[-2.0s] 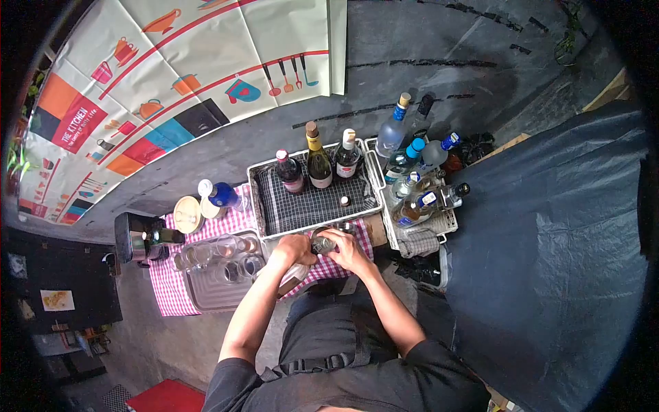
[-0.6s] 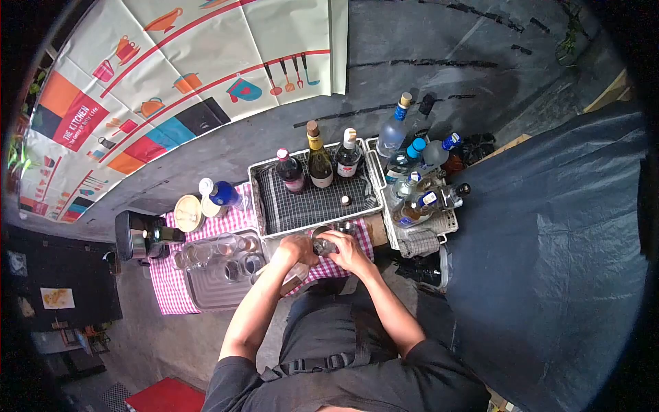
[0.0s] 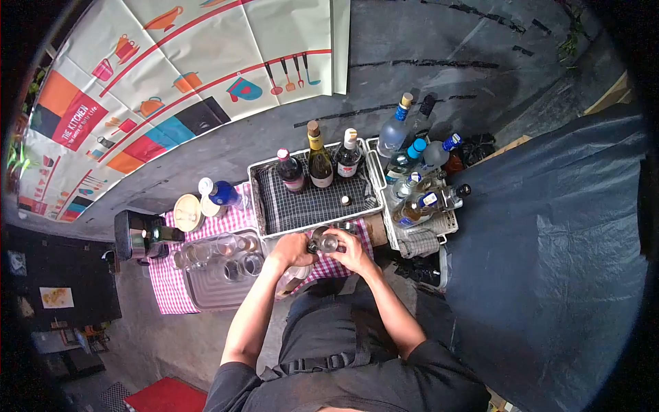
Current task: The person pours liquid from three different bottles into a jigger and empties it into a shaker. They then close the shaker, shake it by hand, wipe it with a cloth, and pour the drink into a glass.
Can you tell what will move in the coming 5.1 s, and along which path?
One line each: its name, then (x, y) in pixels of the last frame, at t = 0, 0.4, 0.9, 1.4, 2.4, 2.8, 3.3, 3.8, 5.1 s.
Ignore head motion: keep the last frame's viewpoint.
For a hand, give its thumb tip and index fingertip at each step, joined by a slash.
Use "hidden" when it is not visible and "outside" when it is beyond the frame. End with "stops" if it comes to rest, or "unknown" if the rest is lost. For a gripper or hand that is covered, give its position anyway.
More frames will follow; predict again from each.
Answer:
clear liquor bottle: (293, 274) (287, 279) (285, 282) (287, 286) (262, 311) (258, 307) (266, 305) (273, 299) (316, 308)
brown-topped bottle stopper: (345, 201) (345, 201) (345, 201) (345, 201) (345, 201) (345, 201) (345, 201) hidden (307, 276)
small glass jigger: (328, 243) (330, 241) (328, 241) (330, 238) (281, 251) (287, 216) stops
left hand: (312, 260)/(302, 251) (302, 262)/(292, 259) (298, 263)/(287, 262) (298, 266)/(289, 267) (264, 300)/(266, 298) (263, 296)/(263, 294) (268, 292)/(270, 290) (274, 286)/(275, 284) (322, 292)/(323, 279)
right hand: (327, 255)/(323, 234) (329, 250)/(327, 227) (332, 250)/(323, 226) (333, 249)/(327, 224) (282, 260)/(279, 243) (286, 225)/(285, 204) (296, 212)/(305, 197) (337, 194)/(341, 184) (304, 290)/(304, 267)

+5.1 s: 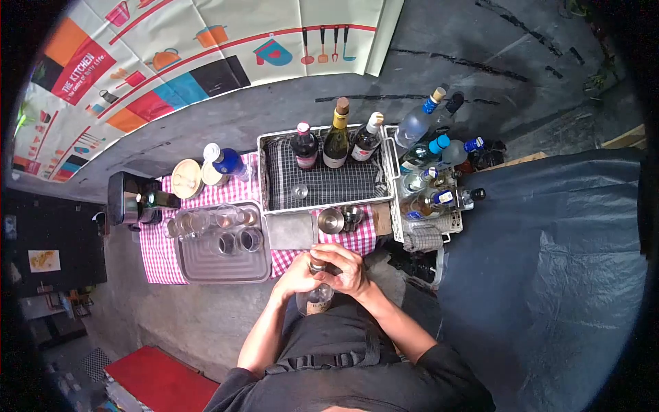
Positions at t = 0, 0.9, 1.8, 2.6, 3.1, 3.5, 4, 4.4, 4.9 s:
clear liquor bottle: (316, 294) (261, 190) (272, 153) stops
brown-topped bottle stopper: (317, 262) (228, 164) (258, 130) (263, 143) stops
rosé wine bottle with white neck: (367, 140) (367, 140) (367, 140) (367, 140) (365, 141) (377, 145) (368, 239) (331, 266) (309, 291)
small light wine cork: (378, 117) (378, 117) (378, 117) (378, 117) (377, 119) (394, 128) (411, 215) (374, 250) (363, 271)
left hand: (324, 277)/(326, 264) (253, 176)/(260, 170) (276, 142)/(280, 131) (281, 157)/(280, 145) (260, 177)/(245, 157) (270, 205)/(261, 194) (375, 281)/(379, 208) (340, 286)/(328, 252) (313, 310)/(309, 276)
right hand: (310, 275)/(313, 251) (375, 246)/(368, 232) (386, 250)/(379, 242) (366, 211)/(368, 203) (359, 132)/(373, 136) (374, 135)/(382, 138) (373, 240)/(381, 221) (342, 260)/(380, 240) (324, 296)/(350, 276)

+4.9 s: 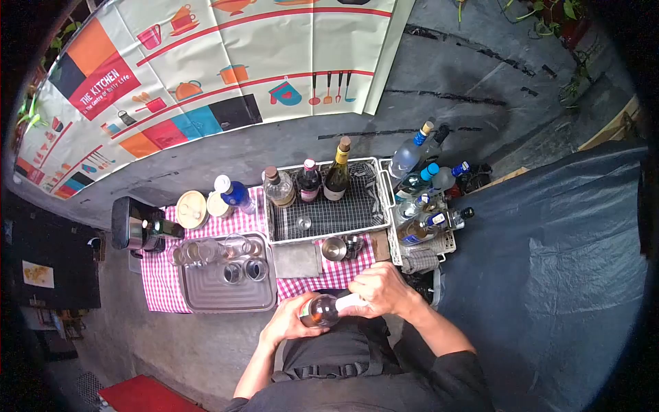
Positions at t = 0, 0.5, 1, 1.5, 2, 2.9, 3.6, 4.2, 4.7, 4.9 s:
small glass jigger: (304, 224) (304, 224) (304, 224) (304, 224) (304, 224) (304, 224) (325, 255) (347, 261) (340, 264) (338, 264)
rosé wine bottle with white neck: (321, 310) (326, 307) (331, 307) (334, 305) (326, 302) (293, 309) (294, 299) (303, 298) (295, 302) (293, 303)
small light wine cork: (376, 277) (369, 294) (371, 279) (372, 270) (373, 264) hidden hidden hidden (367, 251) (367, 251)
left hand: (325, 328)/(320, 297) (326, 326)/(322, 295) (331, 325)/(328, 294) (339, 323)/(334, 294) (336, 319)/(323, 289) (313, 318)/(289, 297) (310, 313)/(289, 292) (311, 317)/(299, 291) (302, 321)/(291, 296) (300, 322)/(288, 296)
right hand: (339, 310)/(360, 291) (353, 317)/(353, 280) (364, 306)/(359, 275) (376, 298)/(368, 289) (365, 268)/(370, 256) (315, 233)/(311, 204) (323, 266)/(317, 245) (346, 273)/(342, 247) (341, 275)/(335, 253) (340, 275)/(332, 255)

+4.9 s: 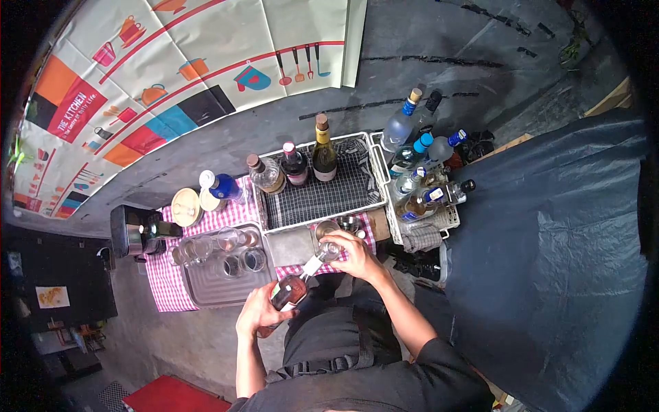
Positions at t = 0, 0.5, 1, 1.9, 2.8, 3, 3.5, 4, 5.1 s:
small glass jigger: (329, 250) (327, 252) (327, 252) (340, 236) (332, 236) (329, 240) (329, 244) (329, 245) (340, 234)
right hand: (333, 262)/(323, 241) (330, 265)/(320, 243) (329, 265)/(320, 244) (336, 247)/(335, 219) (331, 247)/(326, 221) (328, 252)/(323, 229) (331, 254)/(322, 232) (332, 255)/(322, 235) (336, 245)/(333, 219)

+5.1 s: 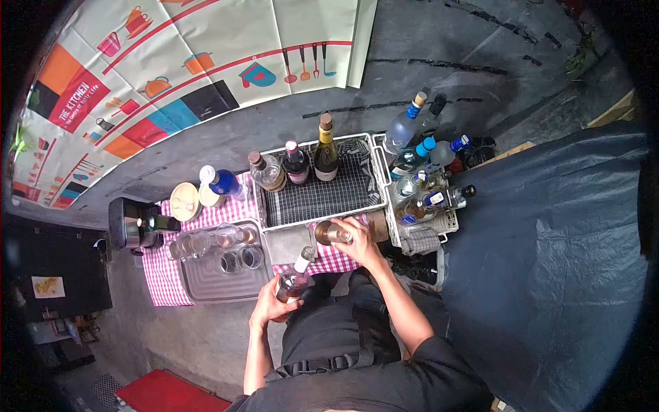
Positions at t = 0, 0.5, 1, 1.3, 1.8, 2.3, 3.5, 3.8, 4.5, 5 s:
small glass jigger: (339, 235) (332, 236) (329, 242) (329, 244) (329, 246) (329, 246) (332, 235) (331, 238) (333, 242) (333, 244)
left hand: (299, 304)/(289, 276) (299, 304)/(289, 279) (296, 304)/(288, 281) (296, 305)/(288, 281) (296, 310)/(284, 287) (295, 310)/(283, 288) (299, 302)/(290, 278) (300, 303)/(292, 279) (295, 305)/(285, 282) (295, 306)/(287, 284)
right hand: (335, 245)/(332, 219) (332, 246)/(326, 220) (331, 251)/(325, 229) (331, 253)/(324, 231) (331, 257)/(321, 236) (331, 256)/(321, 236) (331, 245)/(327, 218) (330, 250)/(326, 226) (337, 251)/(325, 232) (332, 253)/(325, 233)

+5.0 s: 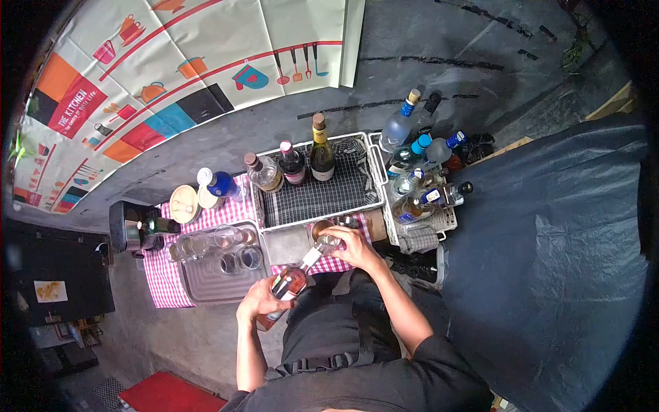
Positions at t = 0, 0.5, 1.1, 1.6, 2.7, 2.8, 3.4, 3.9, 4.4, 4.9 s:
right hand: (329, 253)/(322, 233) (331, 252)/(322, 232) (331, 246)/(329, 221) (332, 244)/(328, 219) (333, 252)/(323, 233) (332, 253)/(323, 233) (330, 253)/(322, 235) (326, 256)/(323, 230) (331, 246)/(327, 221) (331, 250)/(325, 226)

